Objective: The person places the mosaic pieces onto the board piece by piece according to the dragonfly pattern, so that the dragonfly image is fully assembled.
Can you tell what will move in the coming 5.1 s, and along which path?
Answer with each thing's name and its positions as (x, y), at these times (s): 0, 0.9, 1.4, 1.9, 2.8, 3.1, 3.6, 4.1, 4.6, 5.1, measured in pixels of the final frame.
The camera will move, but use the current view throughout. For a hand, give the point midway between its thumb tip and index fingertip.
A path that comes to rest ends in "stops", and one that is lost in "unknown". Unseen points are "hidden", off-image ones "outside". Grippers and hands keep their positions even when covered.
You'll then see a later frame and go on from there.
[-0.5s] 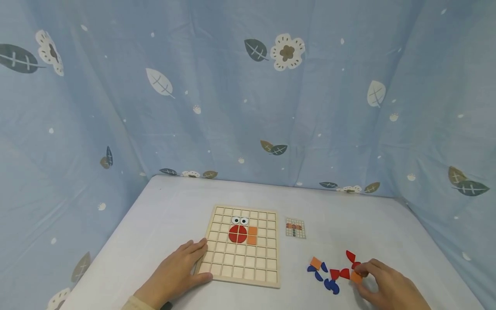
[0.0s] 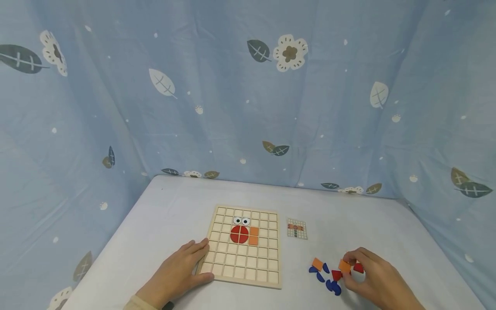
orange square tile: (345, 268) (277, 241) (255, 229) (237, 226) (226, 226) stops
right hand: (343, 274) (277, 245) (254, 234) (235, 229) (222, 228) (223, 229) (223, 230) (222, 230) (222, 225) (233, 226)

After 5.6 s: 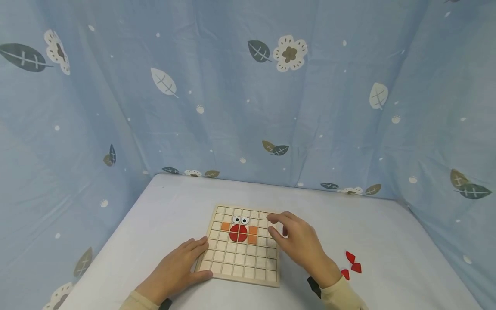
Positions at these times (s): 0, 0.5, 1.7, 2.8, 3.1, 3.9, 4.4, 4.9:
orange square tile: hidden hidden (316, 262) (309, 252) (293, 241) (250, 226) (233, 218) (224, 228)
right hand: (267, 226) (309, 248) (316, 271) (310, 257) (294, 248) (250, 230) (232, 222) (222, 232)

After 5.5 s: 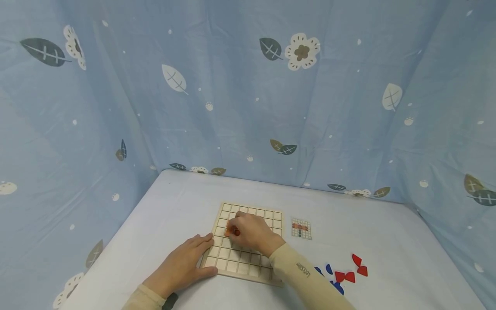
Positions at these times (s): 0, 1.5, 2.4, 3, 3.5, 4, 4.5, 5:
right hand: (227, 235) (226, 237) (228, 231) (274, 236) (348, 263) (366, 285) stops

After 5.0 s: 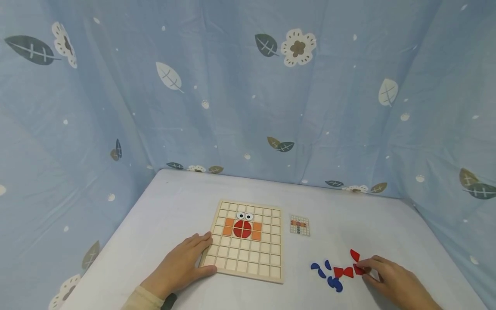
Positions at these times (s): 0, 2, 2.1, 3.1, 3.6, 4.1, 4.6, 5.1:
red quarter-circle tile: (359, 270) (357, 257) (354, 253) (300, 236) (279, 231) (269, 226) stops
right hand: (361, 281) (355, 264) (352, 260) (301, 240) (278, 236) (266, 231) (263, 230) (262, 230)

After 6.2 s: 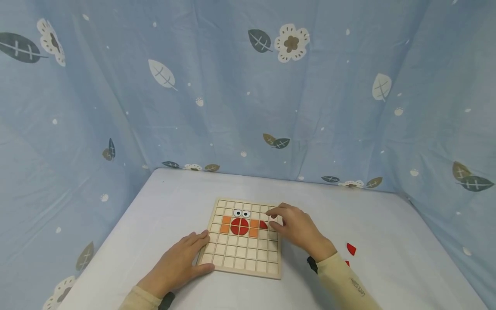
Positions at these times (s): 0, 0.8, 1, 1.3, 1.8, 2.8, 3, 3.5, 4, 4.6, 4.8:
red quarter-circle tile: (347, 263) (347, 263) (347, 263) (347, 263) (346, 267) (345, 268) (344, 268) (344, 268) (344, 268) (341, 261) (338, 259)
right hand: (267, 222) (309, 233) (321, 241) (341, 261) (349, 279) (347, 278) (345, 279) (344, 278) (344, 277) (339, 271) (335, 268)

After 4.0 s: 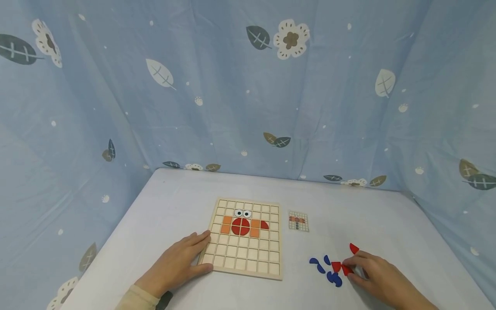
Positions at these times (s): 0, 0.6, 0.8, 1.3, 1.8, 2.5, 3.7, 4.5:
red quarter-circle tile: (346, 270) (343, 262) (340, 261) (322, 251) (300, 241) (272, 234) (262, 233) (262, 233)
right hand: (346, 278) (342, 272) (338, 269) (321, 257) (299, 247) (271, 239) (260, 238) (260, 237)

